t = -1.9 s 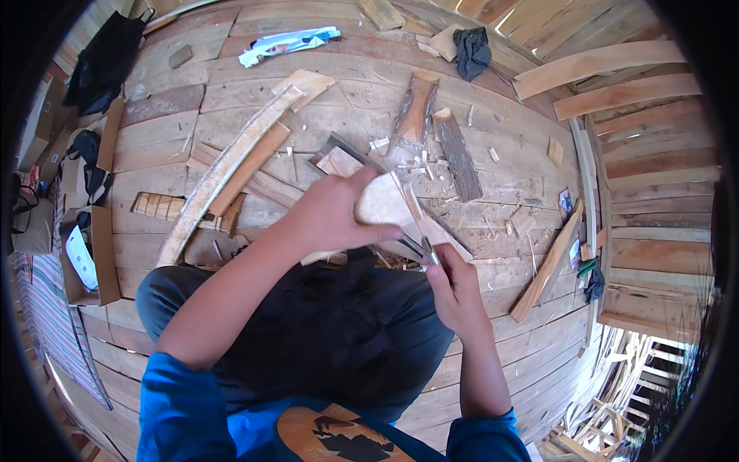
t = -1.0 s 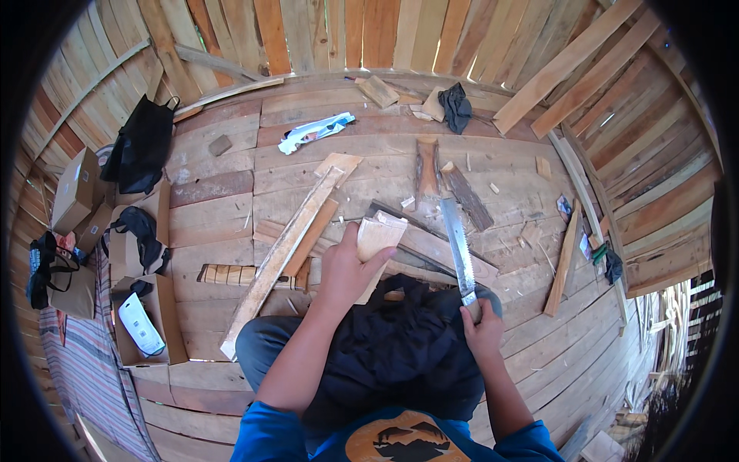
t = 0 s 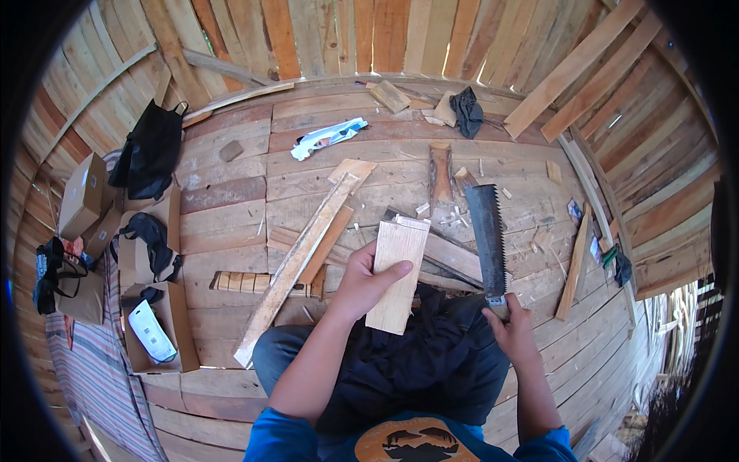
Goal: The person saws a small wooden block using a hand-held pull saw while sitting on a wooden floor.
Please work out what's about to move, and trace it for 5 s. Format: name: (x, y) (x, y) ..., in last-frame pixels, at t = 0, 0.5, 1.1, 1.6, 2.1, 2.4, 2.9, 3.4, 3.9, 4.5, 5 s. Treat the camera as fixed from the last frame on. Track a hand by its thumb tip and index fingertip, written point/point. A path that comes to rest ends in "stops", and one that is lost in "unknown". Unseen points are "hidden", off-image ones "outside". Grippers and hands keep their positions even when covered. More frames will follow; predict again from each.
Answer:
small pale wooden block: (396, 275) (402, 278) (406, 271) (407, 274) (407, 273) (406, 285) (412, 281) (407, 289) (404, 303) stops
hand pull saw: (493, 271) (437, 246) (436, 261) (441, 257) (447, 264) (446, 260) (451, 254) (451, 264) (448, 267) (453, 259) (450, 267)
left hand: (409, 267)/(405, 244) (418, 272)/(412, 251) (413, 277)/(399, 269) (410, 277)/(404, 269) (420, 274)/(413, 260) (421, 282)/(415, 267) (424, 286)/(414, 274) (422, 285)/(415, 271) (422, 293)/(422, 270) (426, 294)/(424, 271) (421, 293)/(418, 274)
right hand: (486, 311)/(497, 302) (464, 274)/(478, 269) (480, 294)/(479, 287) (470, 290)/(479, 280) (484, 294)/(485, 283) (491, 292)/(489, 280) (466, 299)/(479, 280) (480, 293)/(489, 284) (488, 292)/(492, 282) (474, 295)/(482, 280) (479, 289)/(486, 278)

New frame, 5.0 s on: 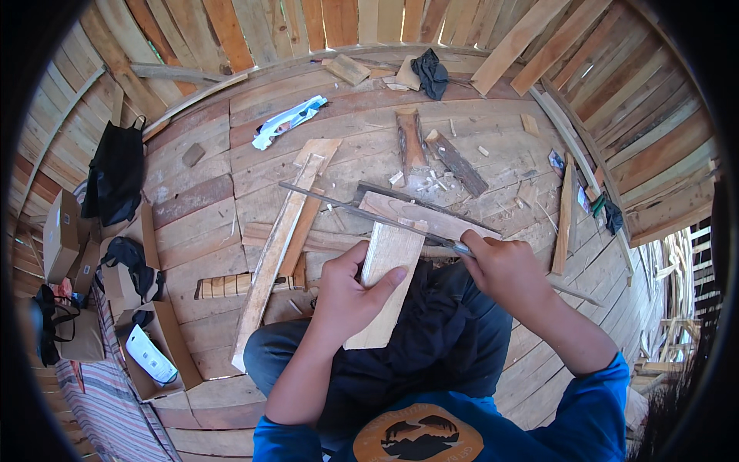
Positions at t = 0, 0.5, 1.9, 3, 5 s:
small pale wooden block: (385, 283) (381, 294) (390, 282) (387, 292) (413, 211)
hand pull saw: (431, 237) (430, 243) (466, 212) (436, 227) (469, 231)
left hand: (403, 271)/(396, 250) (402, 282)/(398, 258) (407, 280)/(404, 256) (406, 287)/(405, 267) (426, 209)/(409, 197)
right hand: (466, 257)/(472, 245) (465, 266)/(471, 251) (474, 266)/(482, 268) (436, 261)/(442, 251) (479, 252)/(482, 251)

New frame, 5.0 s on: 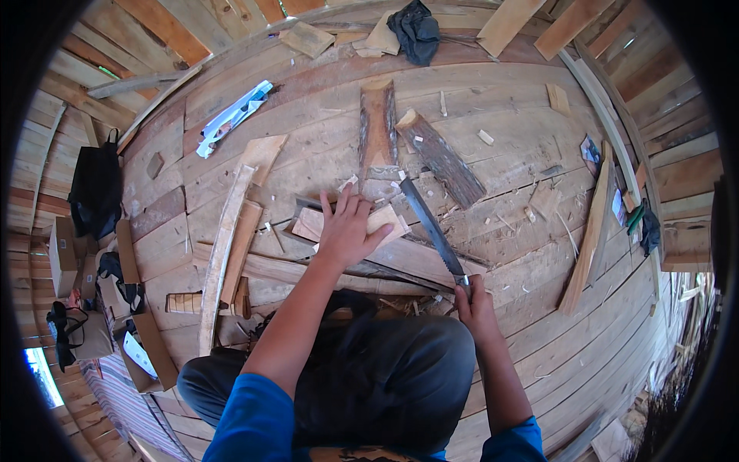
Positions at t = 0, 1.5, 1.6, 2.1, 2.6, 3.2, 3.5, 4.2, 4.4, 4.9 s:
small pale wooden block: (372, 228) (383, 236) (383, 236) (383, 239) (383, 234) (384, 226) (383, 228) (384, 237) (385, 222) (385, 225)
hand pull saw: (448, 256) (436, 250) (428, 241) (428, 244) (435, 255) (425, 230) (434, 244) (432, 243) (430, 224) (429, 226)
left hand: (388, 227)/(369, 207) (399, 226)/(379, 212) (398, 227)/(378, 213) (402, 250)/(378, 216) (400, 248)/(375, 217) (401, 241)/(373, 211) (399, 242)/(373, 211) (401, 248)/(377, 216) (403, 236)/(374, 209) (402, 238)/(374, 207)
right hand: (456, 288)/(462, 286) (445, 279)/(451, 275) (440, 271)/(446, 267) (437, 272)/(441, 262) (447, 284)/(451, 276) (440, 263)/(444, 256) (446, 273)/(451, 266) (446, 269)/(451, 263) (441, 256)/(446, 249) (443, 254)/(447, 248)

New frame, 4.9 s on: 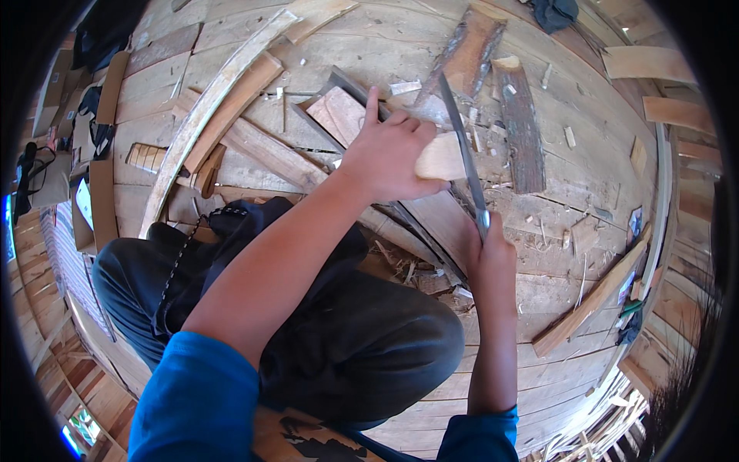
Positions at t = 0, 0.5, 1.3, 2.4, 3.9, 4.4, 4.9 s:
small pale wooden block: (426, 158) (420, 171) (429, 156) (429, 153) (433, 158) (426, 146) (422, 144)
hand pull saw: (475, 187) (470, 210) (493, 235) (484, 197) (488, 232) (488, 223) (476, 181)
right hand: (473, 228)/(481, 223) (469, 250)/(478, 241) (488, 273)/(496, 264) (477, 233)/(487, 227) (475, 266)/(484, 261) (483, 258)/(490, 252) (476, 223)/(484, 211)

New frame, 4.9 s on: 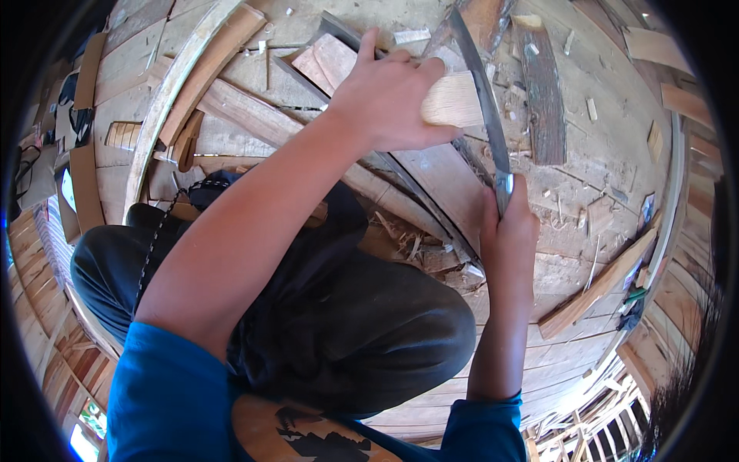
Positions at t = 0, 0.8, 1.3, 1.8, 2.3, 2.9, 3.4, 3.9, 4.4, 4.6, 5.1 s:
small pale wooden block: (435, 100) (436, 95) (442, 103) (444, 121) (449, 105) (445, 95) (450, 116) (447, 96) (449, 102) (450, 100) (448, 93)
hand pull saw: (498, 148) (499, 143) (508, 173) (505, 172) (517, 174) (518, 184) (512, 162) (509, 135) (513, 173) (514, 177) (508, 139)
left hand: (451, 132)/(434, 70) (453, 127)/(435, 66) (455, 126)/(433, 69) (450, 146)/(438, 85) (458, 134)/(442, 75) (454, 124)/(430, 67) (459, 143)/(438, 85) (456, 127)/(429, 73) (459, 134)/(432, 81) (458, 127)/(431, 75) (454, 127)/(433, 72)
right hand: (495, 196)/(505, 183) (493, 189)/(502, 180) (500, 217)/(512, 209) (495, 211)/(504, 201) (507, 211)/(517, 200) (511, 229)/(520, 222) (504, 203)/(512, 193) (504, 192)/(514, 182) (505, 219)/(514, 210) (506, 217)/(515, 210) (504, 182)/(513, 175)

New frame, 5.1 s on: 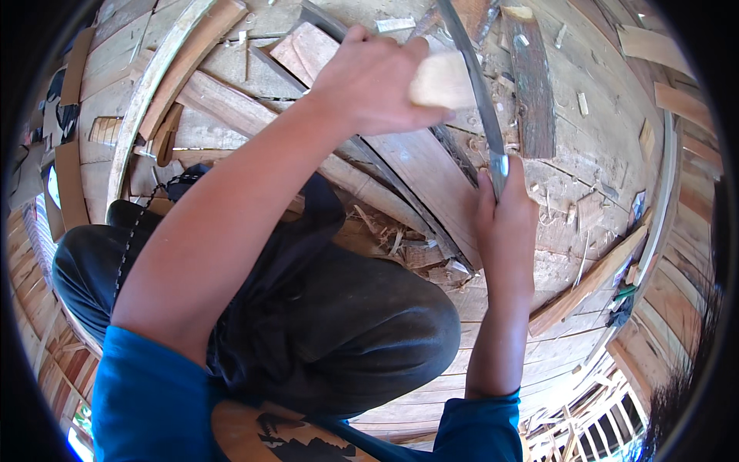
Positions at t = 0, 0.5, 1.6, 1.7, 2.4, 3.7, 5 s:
small pale wooden block: (427, 83) (429, 91) (432, 100) (430, 98) (433, 101) (179, 229) (83, 346)
hand pull saw: (491, 129) (507, 196) (497, 152) (497, 148) (495, 156) (443, 329) (469, 289)
left hand: (433, 118)/(412, 62) (435, 113)/(405, 61) (438, 127)/(414, 72) (439, 125)/(413, 71) (438, 126)/(414, 73) (236, 281)/(137, 199) (102, 421)/(50, 320)
right hand: (486, 174)/(496, 167) (496, 234)/(506, 228) (489, 197)/(498, 185) (489, 192)/(499, 180) (486, 200)/(498, 187) (409, 367)/(433, 359) (425, 324)/(444, 327)

